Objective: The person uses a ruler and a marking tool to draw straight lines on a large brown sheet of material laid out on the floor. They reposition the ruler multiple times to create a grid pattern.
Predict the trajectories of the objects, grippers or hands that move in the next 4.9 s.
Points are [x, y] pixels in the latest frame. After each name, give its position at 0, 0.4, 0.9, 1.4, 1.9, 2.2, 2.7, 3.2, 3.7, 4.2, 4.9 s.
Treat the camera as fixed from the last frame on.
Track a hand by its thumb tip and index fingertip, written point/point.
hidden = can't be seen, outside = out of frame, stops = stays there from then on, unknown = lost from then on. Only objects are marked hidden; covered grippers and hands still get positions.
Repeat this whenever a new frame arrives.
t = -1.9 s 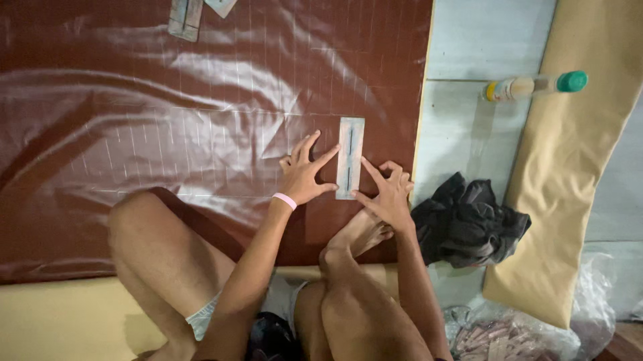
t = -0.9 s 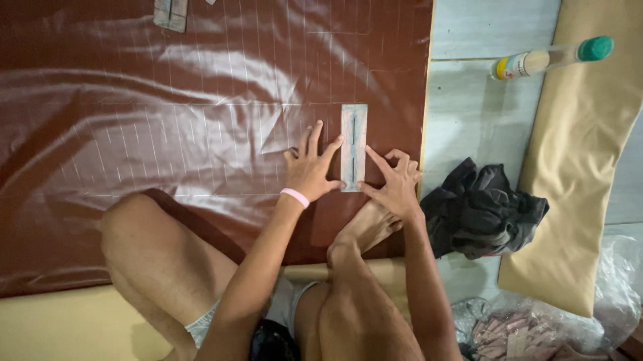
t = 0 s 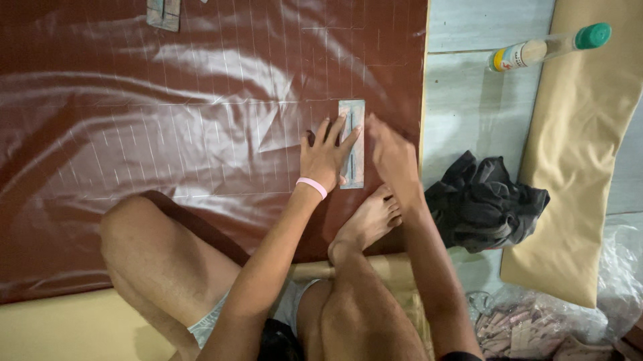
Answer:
short slotted ruler template: [352, 143] [352, 145] [351, 144] [351, 144] [353, 144] [366, 142] [375, 121] stops
thin marking pen: [370, 120] [353, 202] [365, 134] [356, 184] [363, 185] hidden hidden hidden hidden hidden [414, 85]
left hand: [341, 181]/[358, 129] [341, 184]/[358, 128] [341, 185]/[343, 121] [340, 183]/[341, 122] [343, 186]/[342, 125] [360, 187]/[356, 129] [359, 157]/[352, 99] [359, 162]/[361, 104] [359, 163]/[361, 103] [360, 162]/[360, 103] [355, 144]/[381, 99]
right hand: [379, 134]/[371, 119] [366, 210]/[353, 196] [379, 145]/[368, 137] [368, 190]/[357, 182] [374, 194]/[364, 182] [395, 166]/[396, 157] [375, 162]/[390, 126] [375, 160]/[389, 125] [376, 160]/[389, 125] [375, 160]/[388, 124] [423, 92]/[414, 86]

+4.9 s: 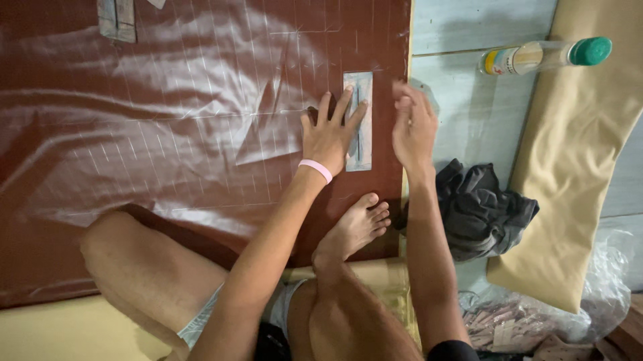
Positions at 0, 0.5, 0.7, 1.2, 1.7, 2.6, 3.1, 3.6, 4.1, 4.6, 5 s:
short slotted ruler template: [359, 121] [358, 122] [359, 123] [359, 122] [358, 122] [371, 124] stops
thin marking pen: [397, 88] [377, 161] [371, 185] [370, 151] [369, 113] [400, 160] [401, 163] [399, 164] [398, 162] [401, 145] [406, 87]
left hand: [339, 148]/[364, 102] [343, 159]/[364, 105] [343, 162]/[359, 101] [347, 163]/[345, 91] [345, 163]/[345, 91] [357, 165]/[373, 119] [363, 170]/[364, 96] [363, 171]/[369, 98] [363, 170]/[367, 96] [364, 172]/[358, 92] [360, 172]/[366, 98]
right hand: [406, 97]/[397, 88] [387, 164]/[378, 144] [381, 201]/[368, 186] [395, 141]/[386, 124] [377, 133]/[368, 121] [418, 173]/[405, 167] [419, 173]/[408, 168] [416, 172]/[406, 168] [414, 168]/[406, 164] [419, 151]/[408, 144] [414, 99]/[407, 87]

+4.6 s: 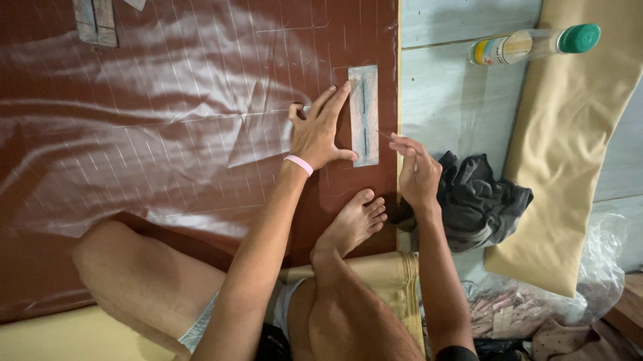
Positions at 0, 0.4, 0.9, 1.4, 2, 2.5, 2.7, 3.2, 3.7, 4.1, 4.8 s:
short slotted ruler template: [364, 115] [363, 116] [363, 116] [363, 111] [241, 172] [271, 182] [271, 183] [281, 183] [286, 203] [287, 219] [264, 217]
thin marking pen: [393, 139] [396, 80] [385, 174] [401, 158] hidden hidden hidden hidden hidden hidden hidden
left hand: [357, 167]/[347, 87] [354, 168]/[356, 93] [355, 164]/[356, 91] [363, 155]/[376, 118] [260, 174]/[253, 169] [289, 186]/[285, 179] [288, 187]/[285, 180] [294, 192]/[292, 186] [301, 211]/[300, 202] [299, 225]/[298, 215] [278, 222]/[271, 214]
right hand: [411, 145]/[400, 138] [404, 92]/[397, 80] [396, 185]/[385, 172] [415, 171]/[407, 164] [335, 158]/[338, 140] [334, 154]/[343, 133] [333, 155]/[342, 132] [330, 155]/[338, 132] [343, 78]/[342, 42] [354, 98]/[356, 67] [314, 192]/[306, 170]

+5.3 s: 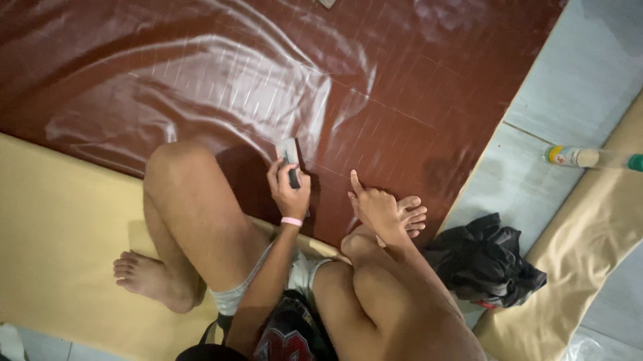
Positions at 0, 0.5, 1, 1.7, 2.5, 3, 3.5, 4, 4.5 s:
short slotted ruler template: [290, 170] [248, 160] [184, 136] [107, 93] [23, 64] [39, 71] [29, 67] [53, 89] outside
left hand: [300, 173]/[292, 163] [254, 149]/[240, 146] [204, 132]/[190, 128] [138, 99]/[121, 87] [56, 74]/[36, 61] [68, 79]/[51, 67] [62, 73]/[38, 58] [62, 89]/[68, 94] [10, 54]/[7, 45]
right hand: [352, 196]/[354, 172] [309, 171]/[307, 151] [275, 146]/[262, 121] [204, 109]/[215, 97] [112, 77]/[110, 53] [65, 54]/[59, 33] [27, 27]/[6, 4] [32, 35]/[18, 14] [30, 47]/[24, 26]

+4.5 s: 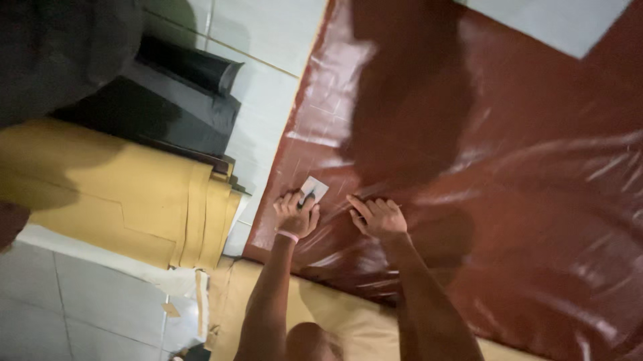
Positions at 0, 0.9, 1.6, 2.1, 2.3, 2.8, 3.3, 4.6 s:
short slotted ruler template: [304, 199] [299, 211] [286, 222] [288, 218] [292, 209] [295, 206] [294, 205] [307, 193]
left hand: [319, 205]/[315, 195] [292, 153]/[270, 133] [298, 182]/[279, 151] [278, 223]/[280, 194] [276, 224]/[281, 191] [271, 229]/[280, 197] [271, 230]/[280, 199] [297, 234]/[311, 208]
right hand: [354, 211]/[351, 194] [288, 250]/[316, 231] [278, 257]/[292, 241] [279, 248]/[285, 228] [277, 239]/[289, 221] [278, 239]/[295, 217] [280, 238]/[296, 217] [270, 250]/[266, 244]

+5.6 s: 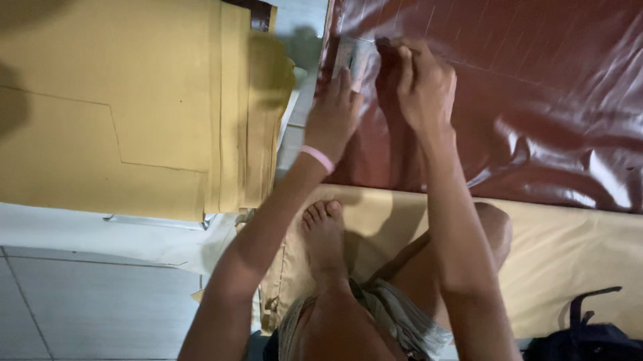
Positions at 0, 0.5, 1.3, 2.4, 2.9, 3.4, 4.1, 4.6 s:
short slotted ruler template: [349, 85] [343, 94] [345, 93] [371, 101] stops
thin marking pen: [390, 43] [347, 162] [350, 103] [396, 152] [398, 148] [418, 115] [369, 165] [403, 110]
left hand: [352, 105]/[355, 91] [326, 135]/[352, 84] [327, 140]/[337, 66] [348, 149]/[375, 100] [348, 151]/[376, 101] [349, 150]/[376, 99] [348, 149]/[379, 98] [352, 148]/[369, 77]
right hand: [402, 48]/[394, 43] [357, 179]/[343, 166] [362, 117]/[349, 100] [413, 157]/[404, 153] [415, 155]/[406, 149] [426, 123]/[420, 115] [379, 179]/[371, 167] [410, 117]/[403, 111]

